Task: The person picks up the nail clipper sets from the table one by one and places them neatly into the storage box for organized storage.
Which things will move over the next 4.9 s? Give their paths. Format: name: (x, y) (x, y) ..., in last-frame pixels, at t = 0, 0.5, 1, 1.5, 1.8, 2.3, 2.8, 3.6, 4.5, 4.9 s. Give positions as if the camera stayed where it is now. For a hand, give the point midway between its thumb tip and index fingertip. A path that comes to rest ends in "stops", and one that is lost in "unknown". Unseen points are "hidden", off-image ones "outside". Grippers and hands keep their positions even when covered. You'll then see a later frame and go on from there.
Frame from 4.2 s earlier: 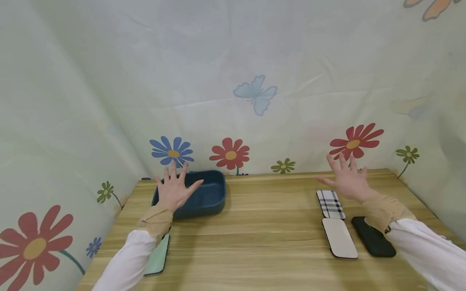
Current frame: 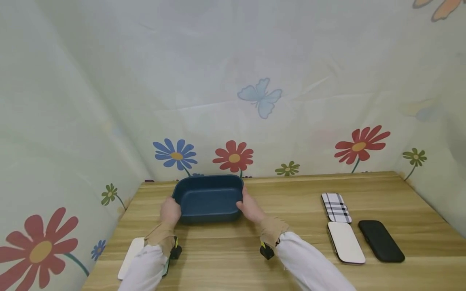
dark blue storage box: (208, 199) (214, 199) (220, 199) (226, 200) (230, 199) (236, 200) (242, 200) (248, 201) (255, 202) (257, 204)
left hand: (180, 200) (186, 200) (191, 200) (196, 201) (199, 201) (205, 201) (210, 201) (215, 201) (222, 203) (224, 204)
right hand: (245, 192) (251, 192) (257, 192) (263, 192) (267, 193) (272, 193) (279, 194) (284, 195) (292, 197) (296, 198)

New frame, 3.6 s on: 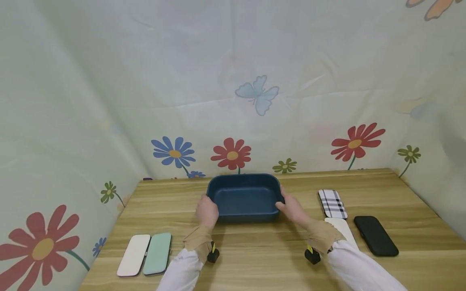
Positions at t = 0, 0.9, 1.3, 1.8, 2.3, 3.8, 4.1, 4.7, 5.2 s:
dark blue storage box: (245, 198) (253, 199) (255, 201) (258, 202) (262, 204) (268, 210) (268, 210) stops
left hand: (213, 199) (220, 201) (222, 201) (225, 202) (229, 204) (233, 209) (232, 209) (233, 213) (233, 217)
right hand: (282, 192) (289, 194) (292, 195) (296, 196) (300, 198) (307, 203) (308, 204) (309, 206) (310, 208)

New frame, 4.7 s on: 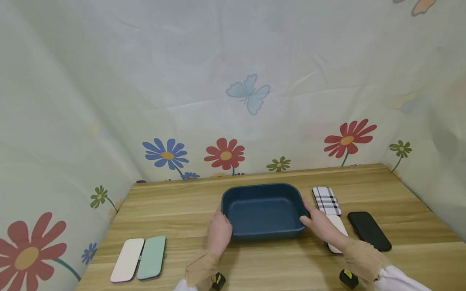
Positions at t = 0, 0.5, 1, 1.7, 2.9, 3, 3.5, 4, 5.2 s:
left hand: (228, 214) (228, 217) (227, 214) (226, 209) (227, 206) stops
right hand: (303, 204) (304, 206) (304, 207) (304, 205) (303, 205) (303, 205) (298, 196) (290, 187) (293, 188)

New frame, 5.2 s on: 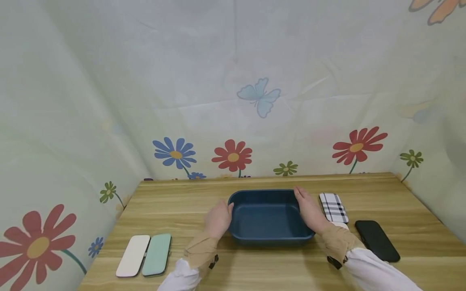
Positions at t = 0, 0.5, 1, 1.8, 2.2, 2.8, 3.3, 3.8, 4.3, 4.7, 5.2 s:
left hand: (232, 205) (207, 205) (183, 210) (146, 230) (139, 236) (148, 234) (148, 236) (148, 242) (146, 239) (143, 235) unknown

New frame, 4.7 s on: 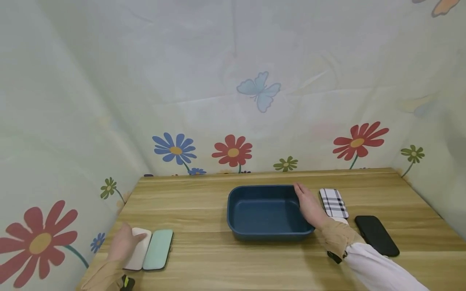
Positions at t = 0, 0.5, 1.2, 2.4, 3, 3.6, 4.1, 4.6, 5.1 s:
pale pinkish-white nail clipper case: (136, 250) (138, 245) (141, 239) (160, 229) (169, 221) (177, 217) (184, 214) (190, 211) (199, 203)

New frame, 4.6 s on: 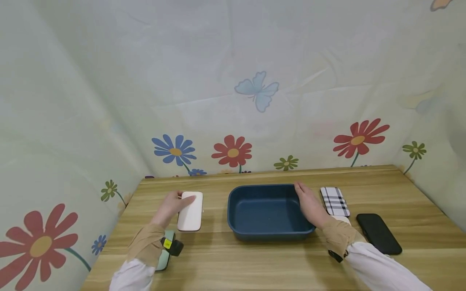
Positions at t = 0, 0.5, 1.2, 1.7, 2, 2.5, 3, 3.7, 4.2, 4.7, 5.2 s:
pale pinkish-white nail clipper case: (190, 212) (199, 204) (213, 203) (223, 202) (229, 203) (234, 204) (242, 204) (248, 209) (246, 211) stops
left hand: (196, 196) (204, 189) (220, 189) (228, 188) (232, 189) (237, 189) (243, 189) (251, 192) (252, 193) (253, 195) (254, 197)

